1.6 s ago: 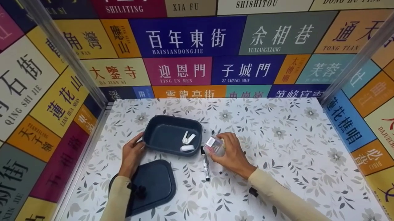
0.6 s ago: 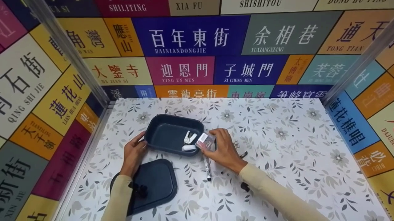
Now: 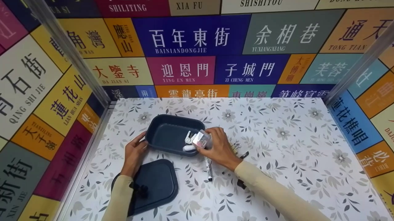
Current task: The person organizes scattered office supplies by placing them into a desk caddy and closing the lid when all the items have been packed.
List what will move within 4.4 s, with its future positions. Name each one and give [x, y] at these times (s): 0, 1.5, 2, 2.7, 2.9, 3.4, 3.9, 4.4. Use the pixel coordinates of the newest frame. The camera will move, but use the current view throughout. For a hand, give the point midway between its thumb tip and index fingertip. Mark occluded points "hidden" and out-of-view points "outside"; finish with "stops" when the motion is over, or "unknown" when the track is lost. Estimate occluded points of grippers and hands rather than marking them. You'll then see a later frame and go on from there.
small clear plastic box with white label: [202, 140] [181, 135] [171, 134] [169, 139] stops
right hand: [205, 137] [185, 133] [176, 131] [171, 127] [174, 127] [183, 130] [191, 135] [203, 139]

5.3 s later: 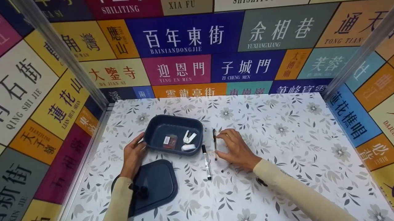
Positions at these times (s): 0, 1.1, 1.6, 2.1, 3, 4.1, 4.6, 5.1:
yellow binder clips: [231, 146] [231, 146] [231, 146] [232, 146] [231, 145] [218, 137] [210, 135] [202, 135]
right hand: [220, 142] [233, 141] [234, 144] [234, 144] [233, 142] [221, 134] [213, 132] [206, 131]

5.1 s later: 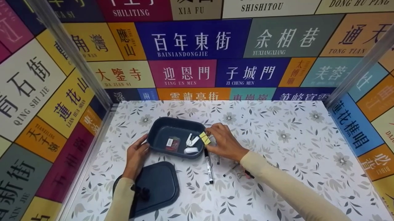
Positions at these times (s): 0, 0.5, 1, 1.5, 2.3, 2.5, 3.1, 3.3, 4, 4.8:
yellow binder clips: [206, 138] [200, 137] [195, 136] [188, 134] [183, 137] stops
right hand: [209, 135] [203, 134] [199, 133] [192, 131] [194, 127] [199, 129] [219, 138] [224, 138] [239, 146] [248, 157]

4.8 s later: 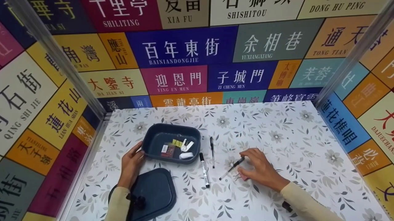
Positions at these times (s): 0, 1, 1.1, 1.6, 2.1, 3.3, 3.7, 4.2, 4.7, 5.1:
pink binder clips: [243, 176] [243, 174] [243, 174] [243, 174] [243, 174] [243, 174] [242, 175] [242, 173] [237, 168] [230, 165]
right hand: [243, 158] [246, 170] [246, 171] [247, 173] [247, 171] [245, 171] [245, 172] [245, 169] [240, 163] [234, 161]

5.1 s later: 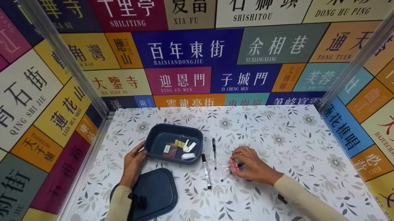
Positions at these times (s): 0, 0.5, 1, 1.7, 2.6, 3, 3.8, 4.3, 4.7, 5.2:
pink binder clips: [233, 166] [227, 164] [222, 163] [211, 159] [201, 156] [194, 155] [185, 151] [177, 148] [172, 149] [180, 153]
right hand: [236, 163] [231, 161] [226, 160] [215, 156] [204, 152] [197, 151] [188, 147] [179, 143] [173, 141] [184, 140]

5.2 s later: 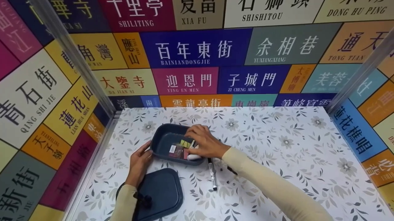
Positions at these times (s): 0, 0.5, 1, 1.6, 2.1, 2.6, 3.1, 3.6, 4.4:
right hand: [190, 141] [203, 144] [212, 147] [224, 153] [235, 157] [243, 161] [246, 165] [249, 166] [250, 167]

